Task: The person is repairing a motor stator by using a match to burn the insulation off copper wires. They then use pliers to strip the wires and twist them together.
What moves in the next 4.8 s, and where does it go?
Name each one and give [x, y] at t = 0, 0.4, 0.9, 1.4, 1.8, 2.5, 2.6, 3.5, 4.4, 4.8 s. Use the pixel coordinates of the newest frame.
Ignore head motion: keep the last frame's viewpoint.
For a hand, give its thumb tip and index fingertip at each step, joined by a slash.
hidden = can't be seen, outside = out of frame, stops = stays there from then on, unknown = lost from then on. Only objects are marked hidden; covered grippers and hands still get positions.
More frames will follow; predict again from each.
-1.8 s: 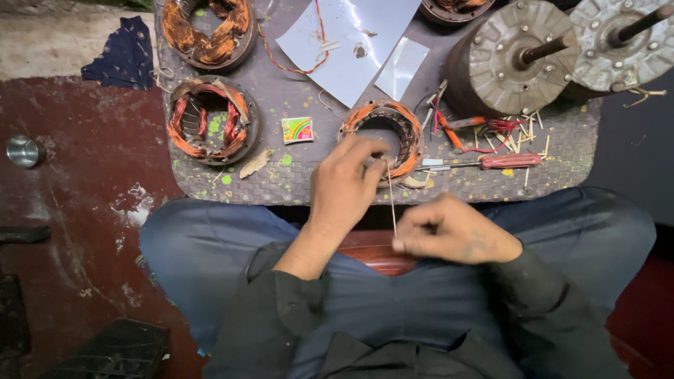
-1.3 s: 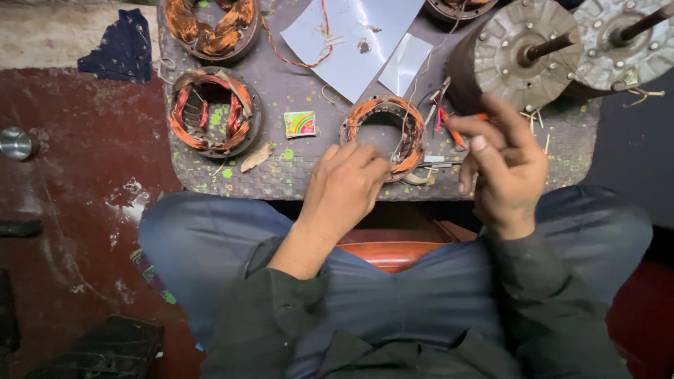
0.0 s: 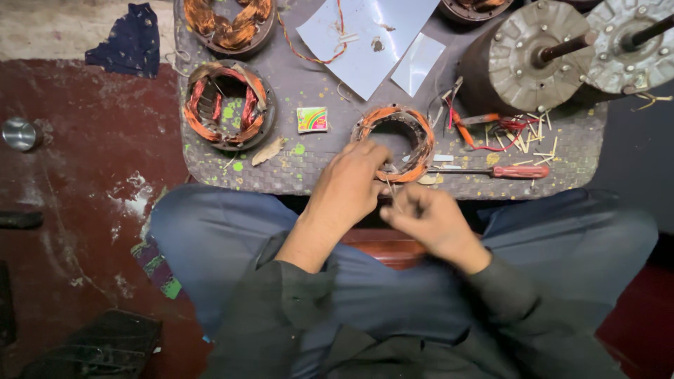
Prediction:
pale binding string: [391, 187] [378, 238] [411, 133] [411, 133] [405, 139] [408, 137] [407, 136] [405, 140] [373, 176] [330, 170]
left hand: [381, 184]/[386, 161] [379, 180]/[385, 149] [357, 151]/[345, 143] [369, 154]/[356, 159] [378, 169]/[376, 161] [376, 164]/[370, 162] [378, 169]/[369, 168] [387, 182]/[381, 172] [347, 179]/[350, 189] [244, 141]/[265, 158]
right hand: [387, 215]/[397, 214] [390, 340]/[381, 329] [457, 159]/[453, 138] [436, 150]/[431, 139] [427, 154]/[424, 144] [406, 167]/[406, 152] [395, 172]/[396, 154] [398, 158]/[399, 155] [395, 160]/[398, 153] [470, 147]/[474, 137]

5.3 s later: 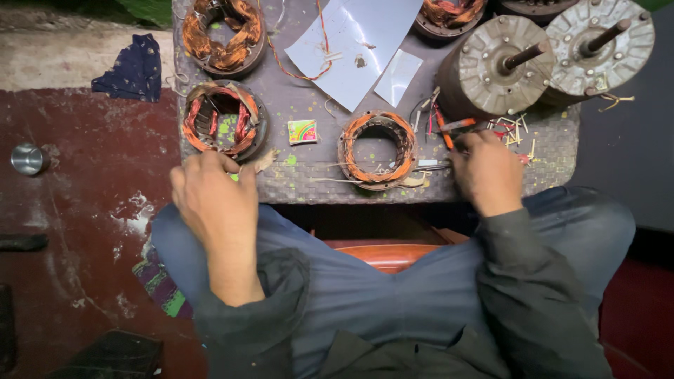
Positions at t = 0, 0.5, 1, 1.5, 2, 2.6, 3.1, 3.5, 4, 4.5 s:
colourful matchbox: [302, 132] [311, 130] [305, 131] [328, 125] [399, 159] [386, 172] [403, 170] [395, 166] [406, 170] [385, 165]
wooden matchstick: hidden hidden hidden hidden [431, 167] [467, 152] [457, 195] [449, 161] [431, 182] hidden
left hand: [255, 161]/[236, 164] [314, 139]/[312, 99] [320, 130]/[312, 107] [332, 132]/[322, 99] [388, 170]/[389, 140] [381, 180]/[376, 152] [397, 183]/[394, 160] [388, 172]/[383, 152] [398, 185]/[391, 162] [381, 179]/[372, 156]
right hand: [455, 153]/[461, 142] [525, 149]/[533, 135] [522, 144]/[525, 133] [529, 147]/[537, 141] [445, 169]/[452, 152] [458, 152]/[469, 135] [464, 188]/[478, 180] [464, 160]/[473, 147] [447, 188]/[460, 182] [533, 144]/[527, 130]

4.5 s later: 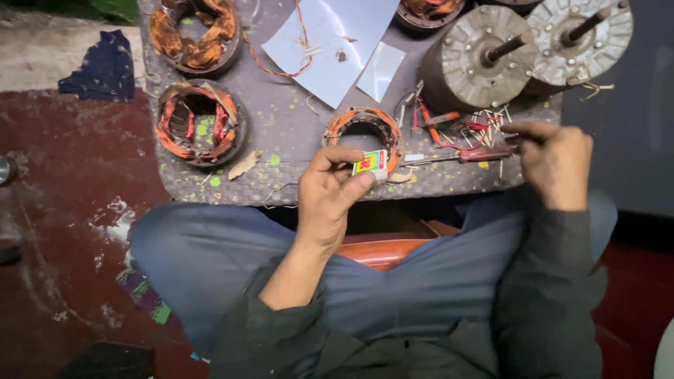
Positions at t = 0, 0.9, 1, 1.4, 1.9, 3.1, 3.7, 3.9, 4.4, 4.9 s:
colourful matchbox: [371, 164] [319, 138] [321, 140] [382, 178] [372, 173] [301, 191] hidden hidden hidden hidden
pale binding string: [282, 187] [282, 187] [282, 187] [282, 187] hidden [334, 179] [334, 184] stops
wooden matchstick: hidden hidden [523, 145] [417, 177] [441, 147] [361, 179] [353, 179] [353, 180] stops
left hand: [368, 179]/[357, 156] [307, 150]/[306, 136] [305, 150]/[307, 137] [367, 184]/[365, 169] [365, 182]/[354, 162] [325, 190]/[322, 185] [322, 197]/[322, 194] [323, 199]/[323, 198] [325, 201]/[324, 201] [325, 204]/[325, 202]
right hand: [516, 137]/[509, 124] [517, 140]/[530, 129] [518, 152]/[523, 134] [430, 179]/[433, 157] [442, 157]/[450, 140] [375, 178]/[377, 169] [369, 179]/[369, 171] [368, 180]/[368, 172] [365, 182]/[364, 173] [363, 182]/[363, 173]

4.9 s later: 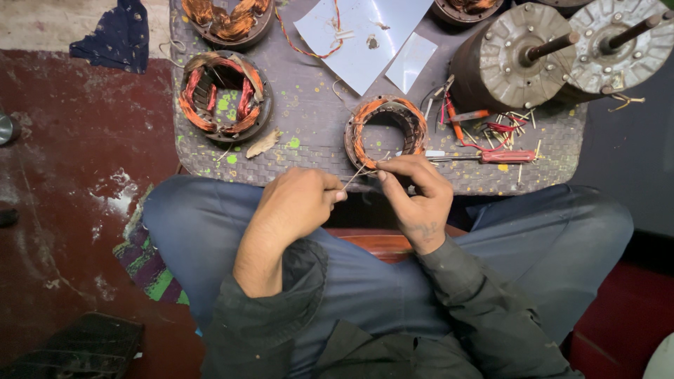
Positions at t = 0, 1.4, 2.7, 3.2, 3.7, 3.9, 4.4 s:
colourful matchbox: hidden [300, 149] [297, 126] [374, 168] [396, 182] [390, 181] [393, 162]
pale binding string: [353, 177] [338, 181] stops
wooden matchstick: hidden hidden [547, 144] [420, 176] [434, 206] [456, 153] [425, 162]
left hand: [340, 193]/[339, 192] [328, 160]/[313, 123] [294, 128]/[299, 114] [386, 180]/[375, 158] [409, 203]/[397, 172] [408, 199]/[393, 169] [397, 184]/[389, 163]
right hand: [383, 174]/[384, 165] [529, 121]/[533, 112] [539, 145]/[550, 138] [440, 184]/[436, 173] [437, 198]/[445, 186] [458, 159]/[467, 146] [439, 184]/[450, 168]

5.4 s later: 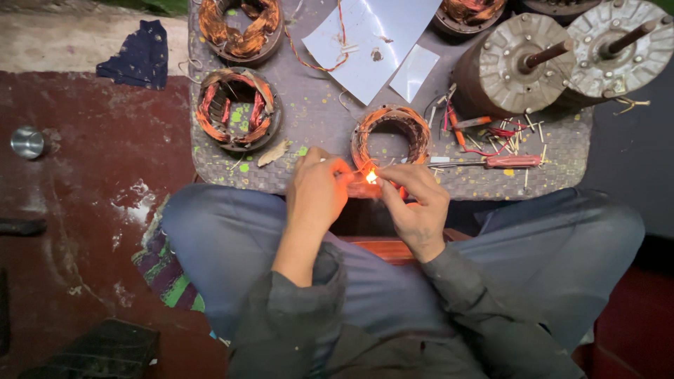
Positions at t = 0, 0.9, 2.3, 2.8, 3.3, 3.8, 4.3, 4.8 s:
pale binding string: [358, 172] [354, 179] [354, 179] [353, 179] [344, 187] [341, 187] [364, 182] [305, 198]
wooden matchstick: [378, 179] [367, 182] [363, 180] [362, 180] [363, 180] [412, 179] [493, 321] [509, 171]
left hand: [348, 176]/[342, 175] [335, 191]/[331, 193] [336, 195]/[332, 196] [335, 194]/[331, 196] [332, 192]/[326, 194] [319, 161]/[313, 154] [361, 187]/[348, 174] [294, 166]/[288, 166]
right hand: [383, 182]/[383, 171] [376, 183]/[377, 173] [376, 185]/[375, 174] [376, 186]/[375, 175] [376, 185]/[375, 175] [428, 195]/[432, 184] [516, 309]/[519, 306] [529, 179]/[531, 172]

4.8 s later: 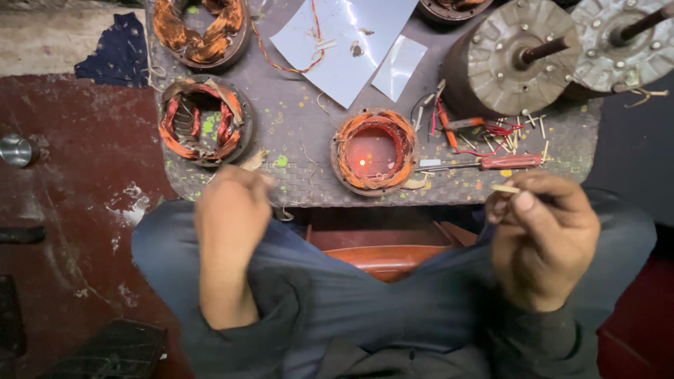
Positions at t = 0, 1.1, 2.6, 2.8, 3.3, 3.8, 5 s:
colourful matchbox: hidden [320, 187] [326, 180] [319, 177] [269, 161] hidden [318, 153]
pale binding string: [286, 213] hidden hidden [354, 209] hidden hidden hidden
wooden matchstick: [505, 189] [499, 286] hidden hidden hidden hidden hidden
left hand: [274, 178]/[269, 177] [347, 191]/[334, 185] [349, 180]/[340, 177] [341, 181]/[338, 163] [290, 147]/[285, 137] [340, 162]/[338, 152] [343, 140]/[324, 123]
right hand: [528, 200]/[530, 192] [526, 287]/[526, 279] [411, 178]/[408, 169] [411, 178]/[409, 168] [367, 189]/[360, 163] [428, 124]/[435, 127] [396, 145]/[400, 140]

